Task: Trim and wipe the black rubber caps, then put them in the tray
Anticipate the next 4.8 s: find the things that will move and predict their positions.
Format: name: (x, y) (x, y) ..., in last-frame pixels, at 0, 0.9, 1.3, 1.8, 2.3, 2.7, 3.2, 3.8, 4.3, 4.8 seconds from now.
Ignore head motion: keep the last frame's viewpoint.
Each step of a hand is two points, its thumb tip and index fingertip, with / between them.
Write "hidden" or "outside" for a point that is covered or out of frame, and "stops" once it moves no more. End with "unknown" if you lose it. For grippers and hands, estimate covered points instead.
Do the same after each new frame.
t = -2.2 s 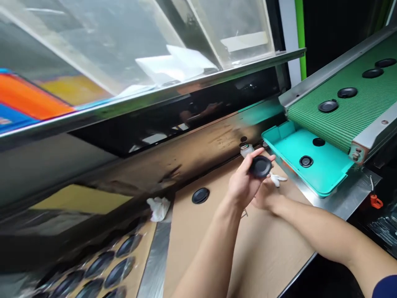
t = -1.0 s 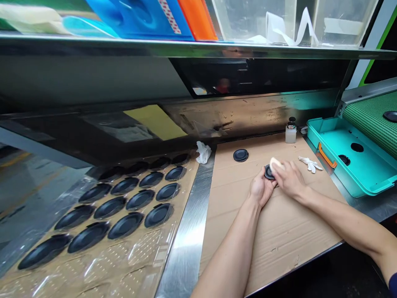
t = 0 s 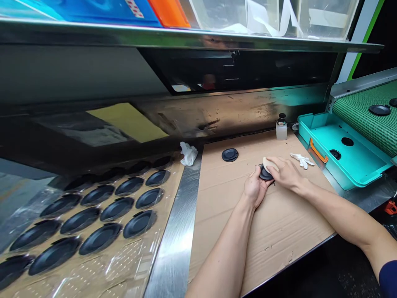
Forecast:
round black rubber cap: (265, 172) (261, 177) (264, 173) (250, 174) (268, 182) (269, 183) (269, 183) (249, 178) (252, 176) (261, 174)
cream half-round sponge: (269, 164) (263, 168) (275, 159) (279, 173) stops
left hand: (258, 166)/(266, 164) (258, 167)/(265, 165) (256, 166)/(266, 165) (241, 168)/(256, 165) (259, 164)/(272, 179) (261, 164)/(274, 183) (261, 165)/(272, 181) (234, 173)/(257, 168) (246, 169)/(260, 166) (276, 176)/(246, 155)
right hand: (269, 168)/(264, 160) (264, 170)/(264, 161) (274, 163)/(274, 156) (292, 157)/(293, 159) (267, 174)/(265, 175) (267, 174)/(268, 177) (268, 174)/(268, 177) (284, 160)/(283, 162) (284, 162)/(283, 163) (288, 159)/(287, 159)

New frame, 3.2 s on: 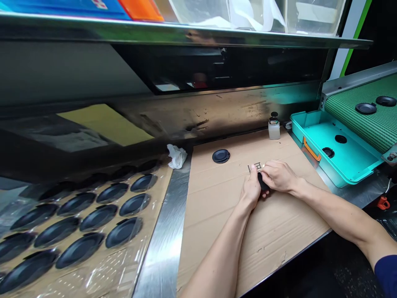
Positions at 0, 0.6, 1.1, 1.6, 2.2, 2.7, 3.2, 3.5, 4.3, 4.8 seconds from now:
round black rubber cap: (262, 181) (242, 177) (245, 175) (253, 172) (251, 172) (254, 174) (255, 171) (246, 168) (253, 169) (255, 188)
cream half-round sponge: (273, 171) (273, 171) (273, 171) (273, 171) (270, 166) (259, 174) (260, 162) (266, 165) (266, 163) (268, 166)
left hand: (254, 163)/(266, 180) (226, 172)/(250, 166) (238, 168)/(253, 165) (269, 174)/(237, 153) (267, 173)/(238, 153) (247, 162)/(255, 161) (248, 167)/(259, 162) (252, 164)/(244, 159) (266, 173)/(240, 155) (247, 174)/(242, 173)
right hand: (261, 172)/(262, 176) (278, 158)/(278, 159) (279, 160)/(278, 161) (283, 156)/(282, 156) (269, 173)/(265, 161) (255, 177)/(253, 167) (258, 177)/(252, 168) (264, 173)/(260, 168) stops

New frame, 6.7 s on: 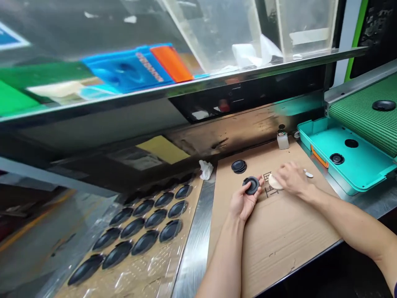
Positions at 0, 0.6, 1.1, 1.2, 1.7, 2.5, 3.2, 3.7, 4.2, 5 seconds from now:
round black rubber cap: (250, 185) (246, 186) (242, 187) (239, 188) (248, 186) (252, 184) (254, 187) (251, 186) (256, 187) (257, 185)
small white wiping cloth: hidden hidden hidden hidden (250, 186) (251, 189) (261, 191) (260, 187) (262, 177) (263, 176)
left hand: (252, 185)/(255, 177) (247, 180)/(255, 174) (242, 179)/(251, 174) (242, 179)/(250, 174) (249, 178)/(257, 172) (254, 178)/(260, 174) (253, 178)/(261, 174) (251, 178)/(261, 174) (255, 179)/(261, 175) (255, 178)/(263, 175)
right hand: (275, 178)/(278, 174) (285, 129)/(283, 129) (285, 129)/(283, 128) (279, 130)/(279, 130) (255, 189)/(251, 186) (255, 187)/(253, 188) (263, 191)/(262, 192) (264, 188)/(263, 188) (264, 181)/(265, 182) (265, 178)/(267, 180)

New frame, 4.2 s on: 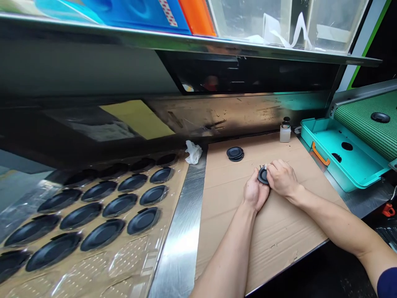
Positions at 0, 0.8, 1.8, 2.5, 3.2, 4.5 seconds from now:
cream half-round sponge: (280, 175) (280, 175) (280, 175) (280, 175) (263, 167) (279, 178)
small white wiping cloth: (265, 167) (267, 167) (267, 174) (287, 164) (298, 169) (298, 169)
left hand: (256, 169)/(266, 165) (257, 168)/(267, 165) (257, 169)/(268, 164) (248, 169)/(260, 161) (252, 169)/(262, 164) (257, 169)/(267, 166)
right hand: (267, 171)/(267, 173) (268, 169)/(269, 172) (266, 176)/(265, 177) (285, 164)/(284, 164) (261, 179)/(259, 172) (271, 176)/(270, 173)

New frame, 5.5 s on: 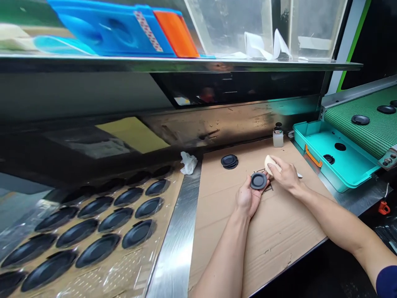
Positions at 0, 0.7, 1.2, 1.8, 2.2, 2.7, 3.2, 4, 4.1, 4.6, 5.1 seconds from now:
round black rubber cap: (258, 180) (256, 182) (252, 180) (247, 179) (259, 184) (261, 186) (264, 188) (267, 190) (269, 189) (268, 190) (262, 187)
cream half-round sponge: (271, 164) (264, 179) (273, 166) (272, 169) stops
left hand: (249, 176)/(260, 173) (250, 175)/(259, 172) (244, 177)/(254, 168) (234, 175)/(255, 171) (252, 173)/(267, 180) (253, 171)/(269, 182) (258, 173)/(271, 189) (261, 176)/(271, 195) (261, 176)/(272, 195) (260, 176)/(271, 195) (253, 174)/(268, 184)
right hand: (270, 166)/(269, 158) (261, 179)/(258, 174) (272, 166)/(272, 162) (284, 162)/(285, 164) (265, 173)/(264, 178) (267, 177)/(267, 179) (265, 179)/(264, 181) (266, 180)/(266, 183) (267, 180)/(266, 183) (266, 180)/(265, 183) (266, 176)/(264, 181)

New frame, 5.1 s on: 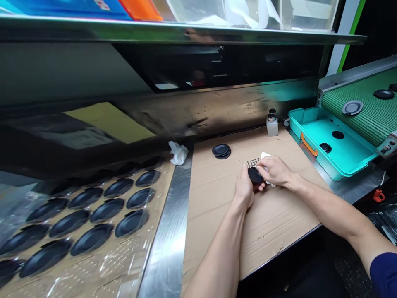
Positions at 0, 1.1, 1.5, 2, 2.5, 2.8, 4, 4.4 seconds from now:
round black rubber cap: (255, 175) (245, 169) (242, 168) (242, 168) (249, 174) (248, 177) (252, 172) (248, 172)
cream half-round sponge: (265, 157) (251, 161) (270, 155) stops
small white wiping cloth: hidden (293, 164) (284, 158) (271, 149) hidden hidden (272, 147) (275, 145)
left hand: (245, 162)/(262, 173) (238, 164)/(247, 158) (233, 164)/(242, 155) (234, 164)/(247, 158) (247, 163)/(258, 160) (246, 164)/(258, 160) (240, 164)/(257, 160) (238, 165)/(253, 159)
right hand: (259, 165)/(257, 169) (250, 174)/(247, 167) (273, 154)/(277, 148) (273, 152)/(270, 149) (251, 172)/(250, 175) (251, 173)/(250, 177) (274, 147)/(272, 147) (279, 145)/(277, 145)

